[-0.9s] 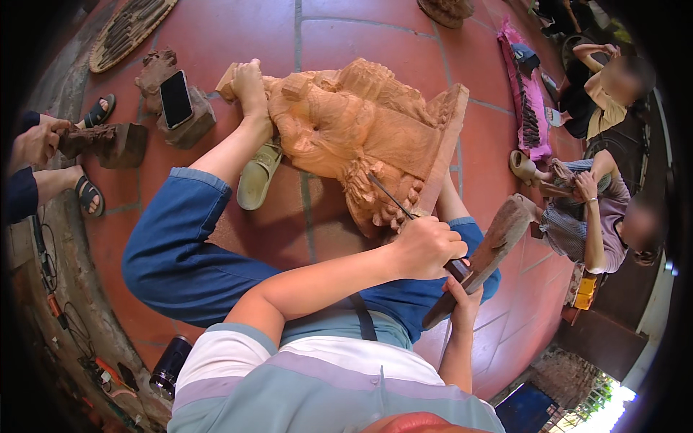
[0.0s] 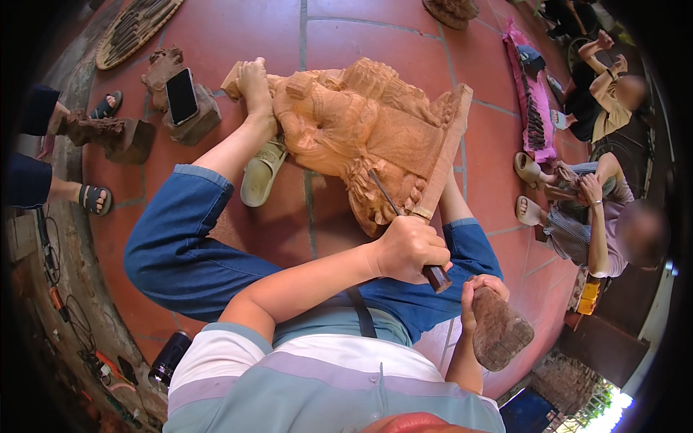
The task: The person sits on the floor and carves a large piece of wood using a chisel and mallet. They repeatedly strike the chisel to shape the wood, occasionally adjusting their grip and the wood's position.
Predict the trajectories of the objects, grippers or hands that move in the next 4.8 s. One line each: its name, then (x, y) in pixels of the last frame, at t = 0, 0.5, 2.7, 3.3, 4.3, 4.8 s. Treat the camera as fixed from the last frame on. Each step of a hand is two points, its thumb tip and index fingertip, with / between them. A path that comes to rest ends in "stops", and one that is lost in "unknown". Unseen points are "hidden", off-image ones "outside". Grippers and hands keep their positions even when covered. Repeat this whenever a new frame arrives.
dark-handled metal chisel: (405, 222) (412, 245) (405, 229) (404, 234) (412, 226) (407, 233)
long wooden mallet: (496, 319) (447, 319) (433, 284) (457, 307) (451, 292) (443, 297)
left hand: (450, 267)/(432, 263) (445, 273)/(430, 271) (439, 266)/(425, 262) (439, 283)/(430, 279) (448, 259)/(435, 260) (444, 270)/(431, 268)
right hand: (464, 283)/(486, 280) (460, 284)/(473, 282) (441, 276)/(461, 260) (446, 285)/(460, 279) (460, 273)/(474, 267) (451, 278)/(469, 270)

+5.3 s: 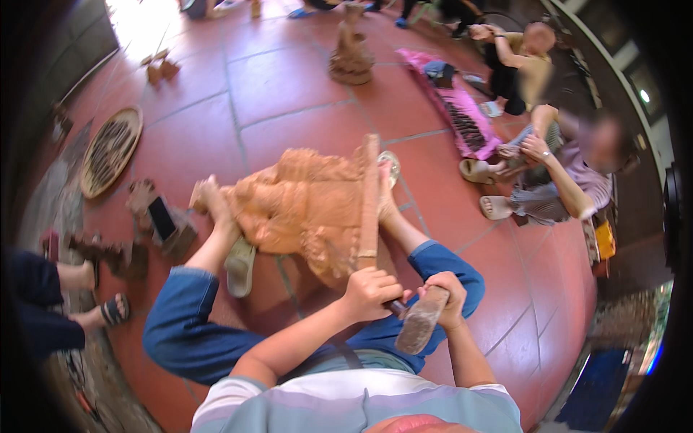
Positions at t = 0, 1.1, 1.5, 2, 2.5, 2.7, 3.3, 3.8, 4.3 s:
dark-handled metal chisel: (366, 286) (362, 265) (356, 267) (362, 277) (342, 269) (337, 265) (373, 267) (392, 283) (378, 272)
long wooden mallet: (423, 317) (457, 314) (434, 299) (414, 313) (401, 300) (398, 285) (433, 244) (515, 175) (424, 242)
left hand: (404, 294)/(390, 296) (413, 280)/(398, 284) (408, 281)/(391, 285) (401, 284)/(385, 289) (381, 275)/(365, 278) (378, 281)/(366, 282) (386, 280)/(382, 266) (400, 299)/(403, 273) (391, 286)/(392, 262)
right hand: (418, 291)/(429, 284) (424, 283)/(433, 279) (425, 277)/(430, 271) (418, 283)/(425, 278) (409, 281)/(417, 273) (405, 276)/(413, 269) (421, 262)/(416, 253) (526, 148)/(513, 145) (413, 257)/(406, 249)

